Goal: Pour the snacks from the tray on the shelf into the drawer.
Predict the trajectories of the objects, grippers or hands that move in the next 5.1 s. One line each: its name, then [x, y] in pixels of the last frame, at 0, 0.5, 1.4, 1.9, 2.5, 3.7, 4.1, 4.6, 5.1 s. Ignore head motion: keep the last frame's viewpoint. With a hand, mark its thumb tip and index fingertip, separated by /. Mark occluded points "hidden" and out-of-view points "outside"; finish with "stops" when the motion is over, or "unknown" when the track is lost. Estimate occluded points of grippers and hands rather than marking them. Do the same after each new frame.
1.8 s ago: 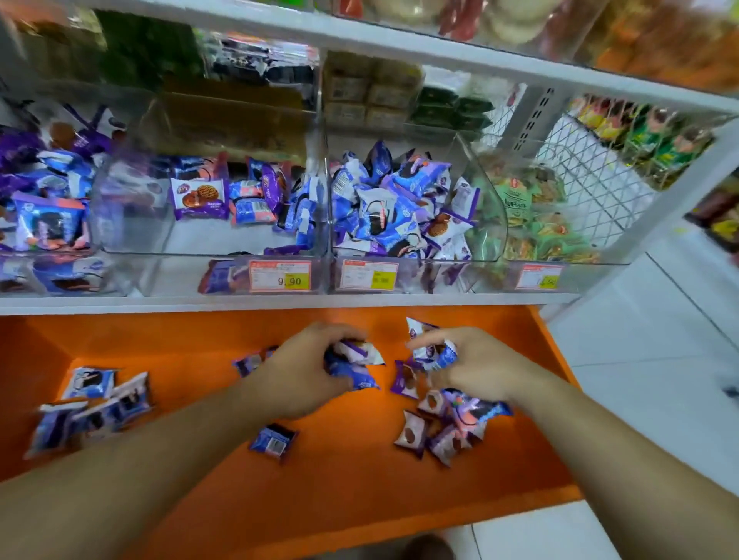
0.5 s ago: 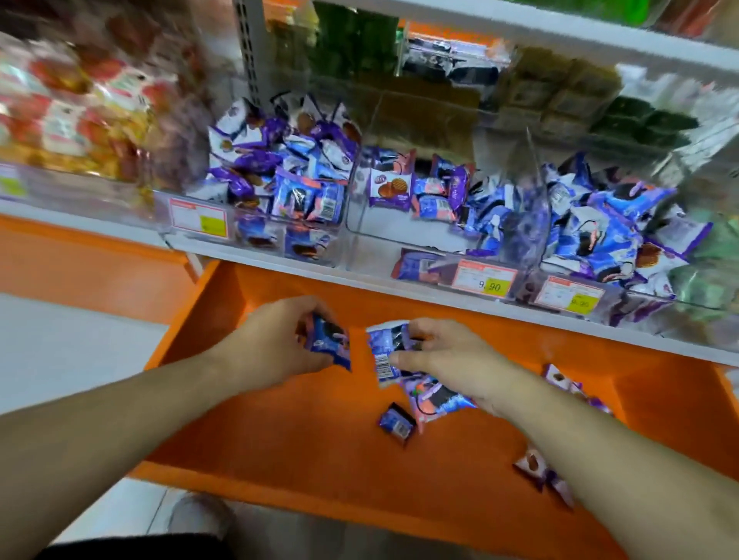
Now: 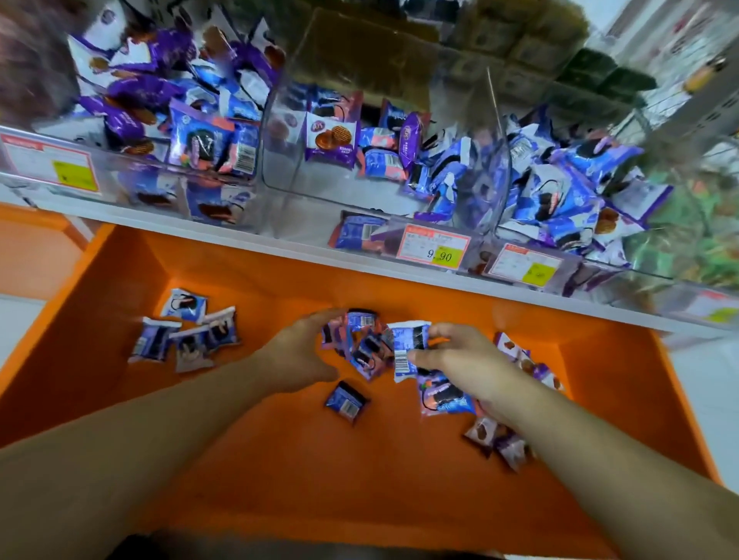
blue and white snack packet: [409, 349] [387, 325] [260, 341] [141, 390] stops
blue and pink snack packet: [446, 394] [405, 381] [381, 350] stops
bunch of blue and pink snack packets: [380, 154] [380, 154] [380, 154] [380, 154] [376, 145] [399, 193] [399, 276] [395, 298] [354, 331]
blue and pink snack packet: hidden hidden hidden hidden hidden [444, 71] [523, 225] [549, 267] [532, 285]
purple and white snack packet: [410, 140] [410, 140] [410, 140] [410, 140] hidden hidden [493, 342] [497, 335] [517, 353]
left hand: [338, 377]/[347, 308] [397, 398]/[394, 394] [182, 226]/[188, 220] [237, 158]/[251, 67] [262, 159]/[267, 55] [386, 216]/[383, 54] [442, 343]/[433, 234] [424, 365]/[429, 270] [391, 376]/[369, 307]
right hand: [403, 351]/[409, 342] [385, 336]/[389, 328] [245, 357]/[253, 334] [342, 223]/[320, 197] [351, 182]/[372, 99] [394, 176]/[401, 127] [486, 248]/[447, 229] [533, 251]/[473, 262] [515, 270]/[482, 285]

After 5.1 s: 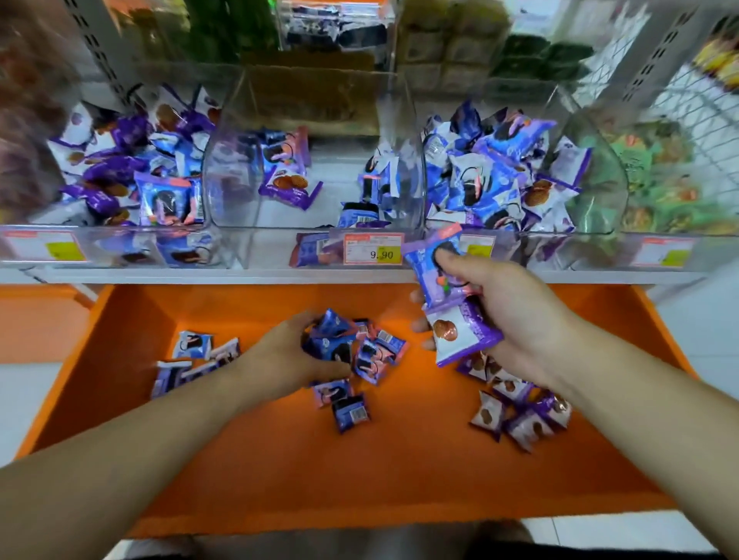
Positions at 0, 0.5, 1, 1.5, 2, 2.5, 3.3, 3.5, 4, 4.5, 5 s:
bunch of blue and pink snack packets: [330, 339] [332, 349] [334, 357] [334, 357] [334, 357] hidden hidden hidden hidden hidden hidden
blue and pink snack packet: [438, 266] [392, 268] [351, 344] [350, 345] [348, 346] hidden hidden hidden hidden hidden hidden
purple and white snack packet: [461, 330] [398, 336] [254, 306] [431, 332] [487, 330] hidden hidden hidden hidden hidden hidden
purple and white snack packet: [290, 186] [290, 186] [290, 186] [290, 186] [290, 186] [290, 186] [274, 173] [296, 154] [314, 278] [410, 313] [412, 324]
blue and pink snack packet: [284, 149] [284, 149] [284, 149] [284, 149] [284, 149] [284, 149] [286, 127] [286, 119] [264, 241] [313, 319] [347, 345]
left hand: [357, 372]/[336, 314] [399, 333]/[407, 330] [253, 326]/[252, 287] [396, 344]/[385, 296] [346, 269]/[349, 237] [209, 199]/[185, 109] [202, 192]/[195, 117] [190, 181]/[192, 120] [280, 197]/[293, 217] [324, 309]/[315, 306] [356, 292]/[363, 293]
right hand: [432, 256]/[414, 275] [389, 263]/[371, 258] [366, 354]/[380, 329] [428, 335]/[435, 327] [470, 331]/[466, 321] [272, 180]/[271, 127] [266, 213]/[270, 173] [282, 196]/[286, 150] [278, 320]/[257, 168] [385, 335]/[402, 308] [414, 342]/[406, 301]

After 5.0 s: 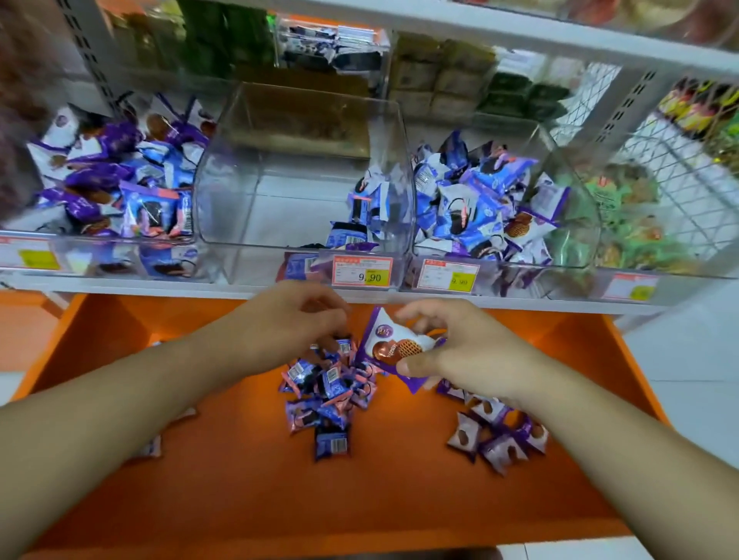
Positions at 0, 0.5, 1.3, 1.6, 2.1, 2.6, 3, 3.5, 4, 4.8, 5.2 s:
purple and white snack packet: [397, 348] [479, 348] hidden hidden hidden hidden hidden hidden hidden hidden hidden
blue and white snack packet: [375, 196] [375, 196] [380, 196] [382, 194] [339, 148] [244, 184] [204, 238] [269, 266] [197, 327] [57, 402] hidden
blue and pink snack packet: hidden hidden hidden hidden [352, 180] [308, 247] [348, 346] [311, 383] [311, 383] hidden hidden
blue snack packet: hidden hidden hidden hidden hidden hidden hidden [320, 280] [311, 295] hidden hidden
left hand: [344, 315]/[350, 315] [296, 252]/[313, 230] [382, 233]/[389, 171] [378, 230]/[382, 200] [347, 180]/[344, 154] [287, 254]/[291, 198] [247, 289]/[246, 231] [293, 320]/[311, 266] [211, 334]/[218, 296] [149, 248]/[164, 203] [226, 243]/[206, 154]
right hand: [398, 366]/[392, 325] [465, 370]/[458, 337] [413, 237]/[400, 191] [419, 234]/[400, 195] [416, 233]/[397, 189] [310, 245]/[307, 214] [356, 342]/[352, 321] [312, 300]/[311, 243] [299, 324]/[305, 276] [217, 309]/[198, 294] [292, 220]/[310, 212]

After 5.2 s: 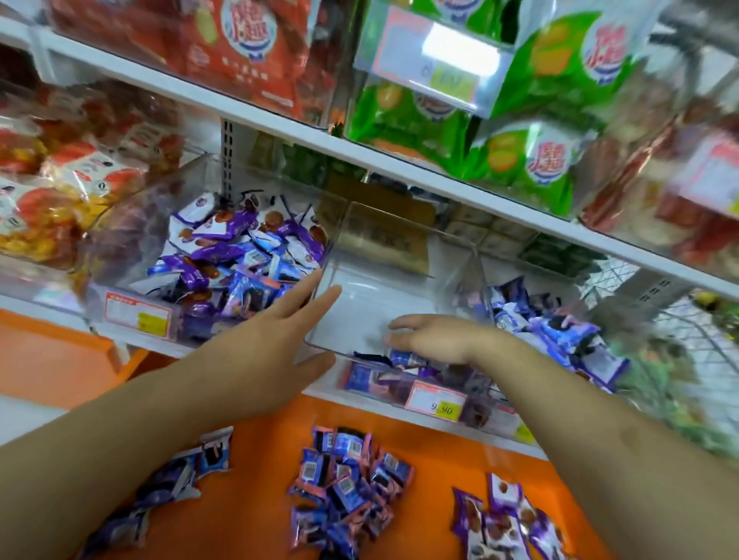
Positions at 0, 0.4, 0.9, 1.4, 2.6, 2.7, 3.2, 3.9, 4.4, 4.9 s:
blue and pink snack packet: [372, 359] [358, 354] [333, 345] [357, 317] [401, 545] [401, 545] [401, 545] hidden hidden hidden
blue and white snack packet: [406, 359] [404, 343] [400, 321] [396, 298] [448, 458] [438, 452] [322, 454] hidden hidden hidden
purple and white snack packet: hidden hidden hidden [408, 334] [516, 509] [505, 502] [471, 490] [523, 516] [528, 536] [528, 536]
blue and pink snack packet: [365, 379] [365, 379] [365, 379] [365, 379] [365, 379] [365, 379] [365, 379] [365, 379] [365, 379] [390, 361]
left hand: [336, 357]/[341, 277] [340, 363]/[339, 284] [342, 359]/[336, 287] [333, 329]/[331, 285] [454, 451]/[438, 440] [452, 453]/[425, 444] [342, 457]/[331, 433] [422, 439]/[433, 402] [403, 370]/[403, 361] [396, 364]/[392, 347]
right hand: [380, 336]/[387, 325] [356, 377]/[365, 361] [346, 359]/[341, 349] [377, 323]/[381, 317] [490, 476]/[470, 464] [493, 461]/[469, 462] [491, 456]/[419, 461] [520, 555]/[547, 494] [505, 411]/[480, 359] [491, 416]/[468, 367]

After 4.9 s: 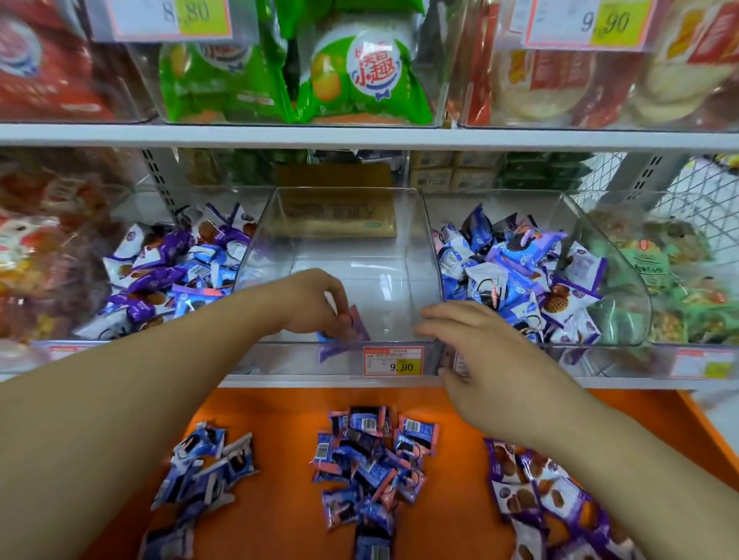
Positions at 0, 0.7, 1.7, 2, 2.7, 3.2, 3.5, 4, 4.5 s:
blue and pink snack packet: [343, 334] [372, 449] hidden hidden hidden hidden hidden hidden hidden
handful of blue snack packets: [510, 268] [510, 268] [510, 268] [492, 279] [558, 240] [585, 247] [570, 313] [537, 390] [474, 448]
purple and white snack packet: hidden hidden hidden hidden hidden hidden hidden [462, 367] [401, 425]
left hand: [351, 334]/[345, 318] [363, 417]/[355, 390] [464, 328]/[456, 253] [463, 327]/[454, 253] [467, 331]/[462, 256] [514, 355]/[526, 290] [581, 414]/[514, 301] [510, 492]/[487, 346] [455, 441]/[440, 368]
right hand: [443, 360]/[409, 317] [495, 394]/[462, 357] [462, 309]/[471, 230] [470, 310]/[469, 267] [557, 221]/[580, 212] [593, 226]/[603, 229] [582, 288]/[582, 274] [588, 390]/[523, 319] [504, 449]/[484, 405]

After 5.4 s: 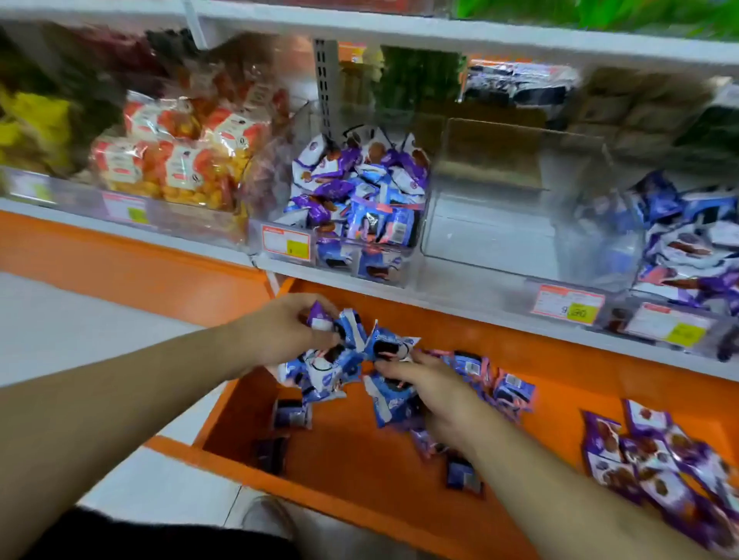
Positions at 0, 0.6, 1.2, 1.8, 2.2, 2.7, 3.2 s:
handful of blue snack packets: [364, 364] [344, 376] [463, 401] [495, 416] [477, 420] [456, 425] [456, 425]
purple and white snack packet: [320, 316] [285, 312] [353, 322] [407, 340] [343, 329] [403, 357] [693, 455]
blue and white snack packet: hidden hidden hidden [527, 383] [357, 382] [371, 413] [371, 413]
blue and white snack packet: hidden hidden hidden hidden hidden [364, 342] [521, 410]
left hand: [342, 337]/[342, 326] [298, 326]/[308, 305] [366, 338]/[370, 316] [419, 360]/[425, 336] [347, 346]/[349, 316] [372, 367]/[383, 325] [530, 433]/[543, 402]
right hand: [365, 368]/[379, 356] [336, 341]/[332, 352] [459, 368]/[453, 358] [506, 389]/[505, 371] [370, 383]/[370, 342] [412, 375]/[416, 356] [702, 474]/[697, 451]

